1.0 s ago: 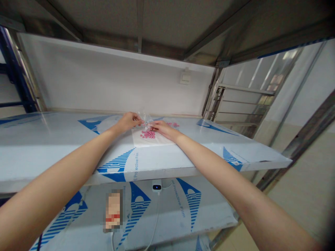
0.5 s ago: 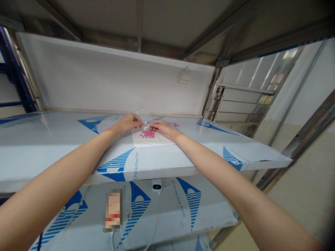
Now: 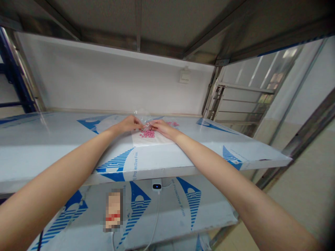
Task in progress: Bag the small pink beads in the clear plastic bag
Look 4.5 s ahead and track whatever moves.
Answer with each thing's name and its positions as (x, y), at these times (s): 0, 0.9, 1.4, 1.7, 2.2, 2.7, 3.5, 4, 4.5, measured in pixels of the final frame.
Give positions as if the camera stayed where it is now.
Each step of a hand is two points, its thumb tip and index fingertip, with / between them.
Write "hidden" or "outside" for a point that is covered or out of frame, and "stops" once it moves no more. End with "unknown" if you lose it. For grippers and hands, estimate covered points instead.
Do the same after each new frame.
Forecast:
small clear plastic bag: (143, 119) (144, 115) (144, 112) (144, 108) (145, 109) (144, 110) (146, 114) (118, 120) hidden
left hand: (146, 127)/(142, 131) (141, 122)/(139, 124) (142, 122)/(140, 123) (141, 118)/(140, 120) (143, 121)/(143, 123) (145, 121)/(145, 123) (146, 118)/(141, 124) (111, 112)/(119, 106) (112, 112)/(117, 115)
right hand: (147, 125)/(148, 126) (150, 121)/(149, 121) (151, 118)/(150, 119) (153, 116)/(151, 118) (149, 119)/(149, 120) (148, 120)/(150, 123) (147, 114)/(146, 121) (158, 128)/(156, 126) unknown

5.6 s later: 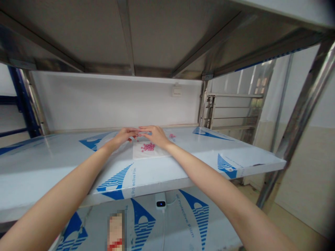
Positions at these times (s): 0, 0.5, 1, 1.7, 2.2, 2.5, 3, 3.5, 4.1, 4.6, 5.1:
small clear plastic bag: (136, 136) (117, 130) (123, 135) (122, 135) (126, 135) (128, 137) (139, 141) (142, 141) (142, 141) (145, 139) (145, 137)
left hand: (139, 134)/(141, 134) (115, 122)/(113, 126) (120, 125)/(120, 132) (119, 125)/(118, 132) (123, 125)/(121, 133) (128, 127)/(124, 135) (144, 134)/(139, 139) (146, 133)/(142, 134) (145, 133)/(143, 135) (143, 134)/(142, 135) (146, 134)/(144, 136)
right hand: (142, 134)/(136, 129) (140, 140)/(137, 139) (128, 143)/(130, 133) (126, 171)/(103, 165) (147, 136)/(142, 132) (145, 142)/(140, 139) (140, 140)/(137, 138) (143, 135)/(140, 137) (144, 134)/(144, 141) (151, 132)/(148, 133) (148, 132)/(146, 132)

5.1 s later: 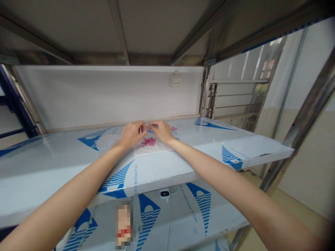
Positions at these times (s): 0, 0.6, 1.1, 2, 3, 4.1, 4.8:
small clear plastic bag: (146, 132) (145, 124) (144, 128) (143, 128) (143, 129) (141, 121) (140, 119)
left hand: (147, 129)/(144, 131) (138, 124)/(139, 129) (138, 123)/(137, 128) (142, 129)/(142, 134) (144, 136)/(144, 138) (141, 133)/(140, 135) (144, 130)/(144, 131)
right hand: (149, 126)/(147, 127) (152, 123)/(149, 124) (150, 135)/(148, 135) (151, 137)/(149, 135) (151, 137)/(149, 136) (151, 128)/(149, 130) (149, 127)/(147, 129)

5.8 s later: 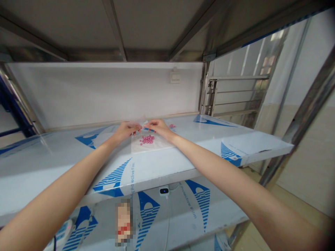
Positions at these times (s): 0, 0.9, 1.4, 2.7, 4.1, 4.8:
small clear plastic bag: (140, 123) (144, 131) (109, 131) hidden hidden hidden
left hand: (142, 127)/(140, 132) (143, 127)/(139, 135) (108, 121)/(111, 125) (145, 122)/(145, 123) (140, 123)/(140, 127) (138, 125)/(136, 128)
right hand: (144, 126)/(145, 128) (144, 127)/(146, 130) (158, 128)/(159, 120) (144, 122)/(140, 123) (144, 124)/(140, 126) (147, 121)/(144, 122)

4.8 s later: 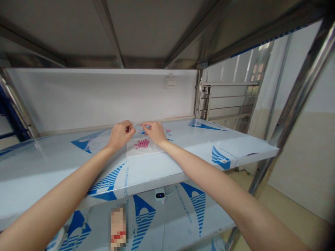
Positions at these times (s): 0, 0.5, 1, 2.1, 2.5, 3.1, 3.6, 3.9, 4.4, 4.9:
left hand: (134, 130)/(133, 133) (140, 127)/(138, 127) (136, 130)/(135, 134) (134, 131)/(133, 130) (137, 133)/(135, 127) (138, 136)/(138, 138) stops
right hand: (143, 126)/(140, 127) (145, 126)/(141, 123) (147, 127)/(144, 121) (144, 134)/(146, 137) (145, 134)/(145, 138) (145, 134)/(146, 138) (145, 136)/(143, 137) stops

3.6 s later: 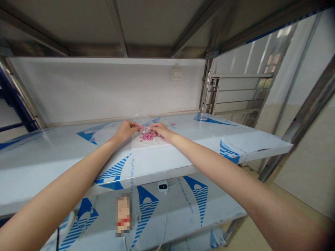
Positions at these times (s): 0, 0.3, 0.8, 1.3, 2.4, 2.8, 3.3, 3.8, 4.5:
small clear plastic bag: (142, 123) (142, 123) (142, 123) (142, 122) (141, 120) (140, 117) (138, 118) (142, 123) (114, 118)
left hand: (141, 128)/(141, 130) (141, 126)/(141, 129) (142, 126)/(141, 130) (142, 126)/(142, 128) (142, 129)/(140, 132) (141, 127)/(141, 129) (144, 127)/(143, 130) (146, 127)/(144, 130) (110, 110)/(111, 108)
right hand: (149, 129)/(147, 130) (149, 129)/(147, 130) (149, 129)/(146, 130) (149, 129)/(146, 130) (153, 125)/(149, 124) (151, 122)/(150, 123) (147, 124)/(147, 125) (148, 126)/(150, 127) (158, 117)/(156, 112)

